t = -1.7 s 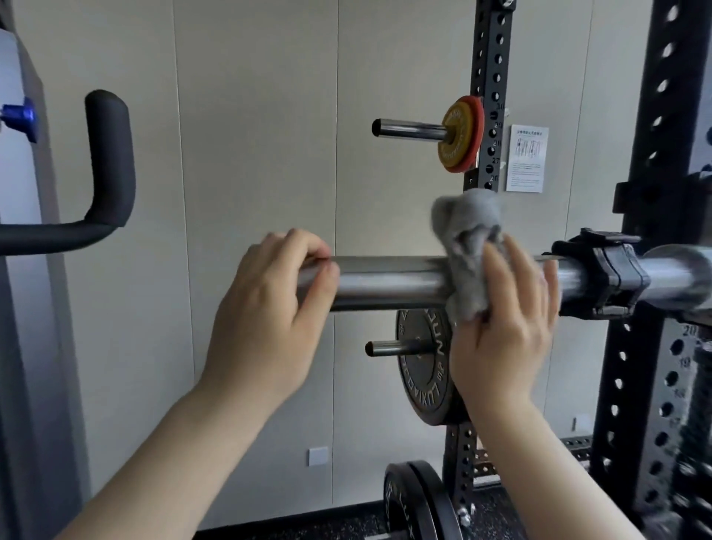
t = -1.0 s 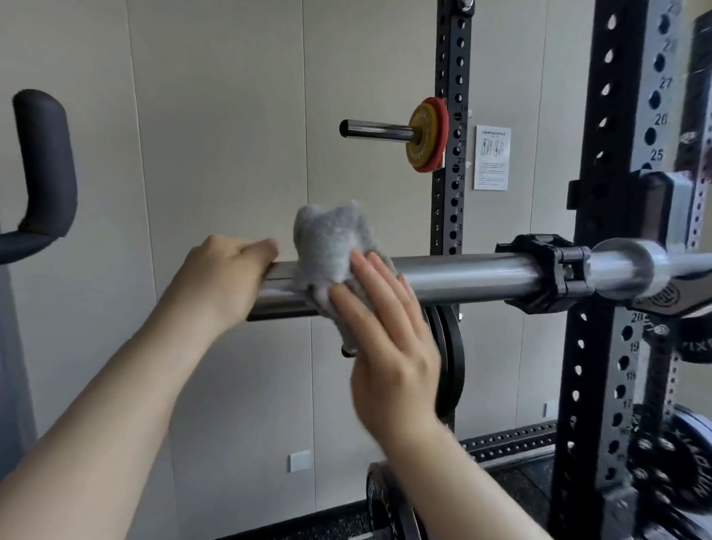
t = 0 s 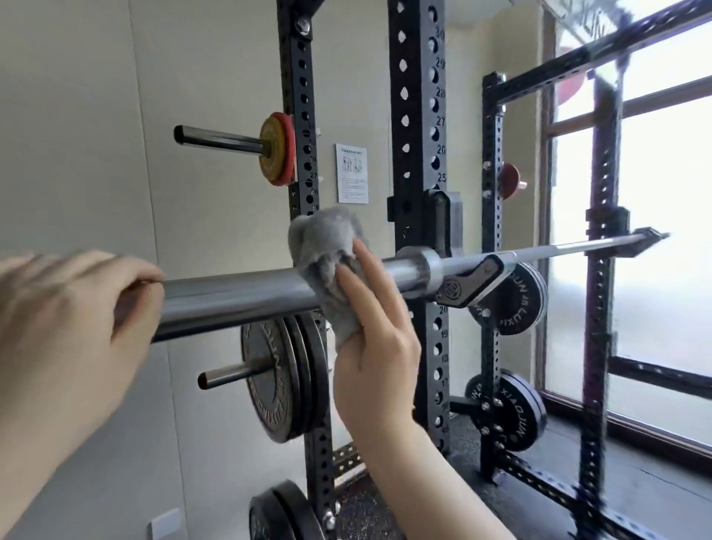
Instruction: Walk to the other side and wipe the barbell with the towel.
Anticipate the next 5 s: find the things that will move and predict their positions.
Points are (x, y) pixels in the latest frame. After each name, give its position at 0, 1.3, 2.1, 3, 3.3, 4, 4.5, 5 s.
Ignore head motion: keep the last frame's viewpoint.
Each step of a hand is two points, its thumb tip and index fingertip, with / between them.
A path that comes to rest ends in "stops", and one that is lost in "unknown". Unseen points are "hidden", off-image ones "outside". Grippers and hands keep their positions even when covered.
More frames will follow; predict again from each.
gray towel: (328, 258) (391, 250) (407, 250) (380, 256) (383, 258) (436, 247) (411, 271) (277, 269)
left hand: (148, 300)/(153, 300) (301, 320)/(298, 283) (289, 279)/(270, 270) (306, 288)/(287, 277) (301, 295)/(286, 280) (295, 260)/(276, 266) (294, 264)/(277, 277) (128, 289)/(125, 293)
right hand: (348, 293)/(340, 254) (395, 253)/(411, 262) (422, 245)/(415, 245) (398, 254)/(376, 240) (398, 261)/(373, 257) (449, 264)/(434, 250) (411, 302)/(399, 282) (280, 317)/(262, 279)

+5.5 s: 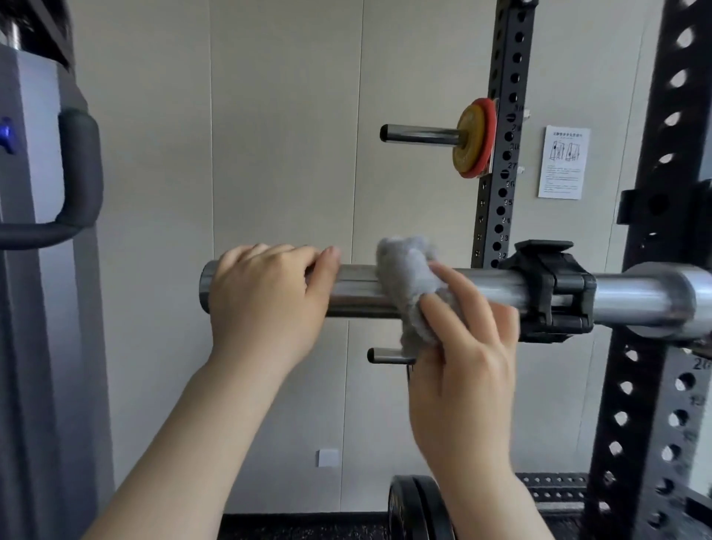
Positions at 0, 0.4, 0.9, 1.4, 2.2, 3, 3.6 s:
gray towel: (412, 285) (468, 293) (484, 282) (386, 312) (364, 287) (355, 285) (262, 252)
left hand: (327, 244)/(311, 288) (326, 228)/(307, 244) (282, 259)/(267, 238) (263, 267)/(256, 265) (257, 262)/(259, 270) (251, 290)/(248, 260) (244, 298)/(218, 248)
right hand: (438, 345)/(408, 305) (474, 355)/(454, 318) (494, 335)/(476, 297) (413, 374)/(384, 340) (383, 352)/(356, 313) (371, 344)/(351, 321) (258, 294)/(259, 273)

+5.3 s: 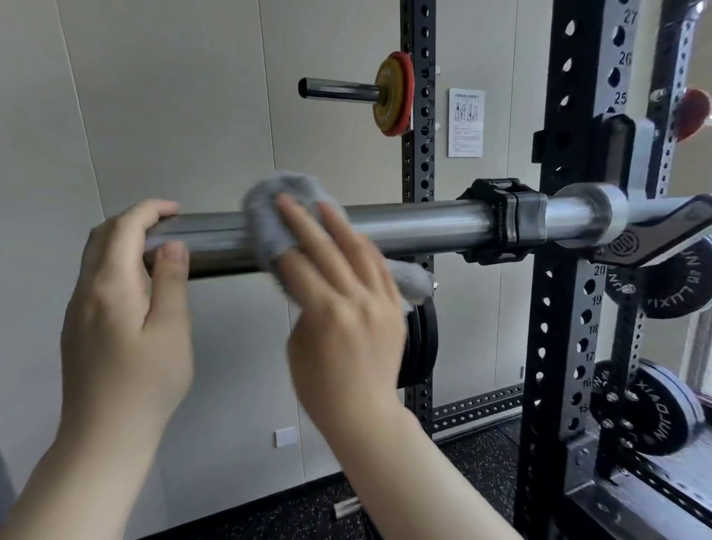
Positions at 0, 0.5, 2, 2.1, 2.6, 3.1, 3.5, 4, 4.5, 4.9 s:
gray towel: (295, 228) (341, 223) (432, 221) (435, 216) (419, 258) (291, 253) (275, 258) (429, 226) (596, 193) (553, 331)
left hand: (160, 236)/(163, 193) (182, 252)/(201, 221) (238, 241)/(251, 211) (235, 233)/(250, 206) (205, 275)/(196, 226) (214, 273)/(172, 212) (202, 257)/(184, 206) (311, 269)/(308, 215) (443, 257)/(433, 210) (480, 356)/(466, 289)
right hand: (313, 280)/(269, 235) (366, 284)/(327, 227) (422, 256)/(423, 226) (419, 266)/(423, 220) (415, 301)/(404, 271) (322, 309)/(294, 279) (317, 308)/(284, 267) (415, 288)/(411, 269) (586, 239)/(575, 210) (560, 364)/(572, 371)

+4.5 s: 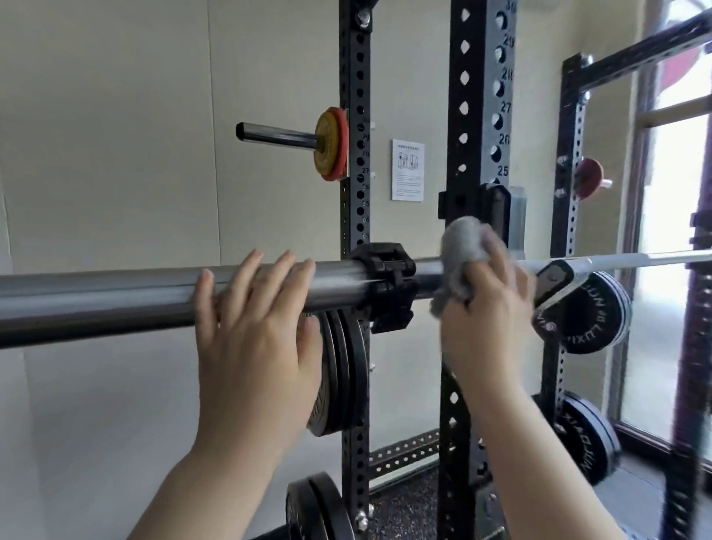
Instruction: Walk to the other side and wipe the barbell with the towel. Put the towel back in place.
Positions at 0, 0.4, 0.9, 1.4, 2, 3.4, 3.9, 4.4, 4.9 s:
gray towel: (462, 258) (437, 384) outside hidden hidden hidden hidden outside outside
left hand: (310, 319)/(308, 271) (354, 415)/(344, 347) outside unknown
right hand: (455, 300)/(447, 272) (443, 417)/(450, 425) outside unknown

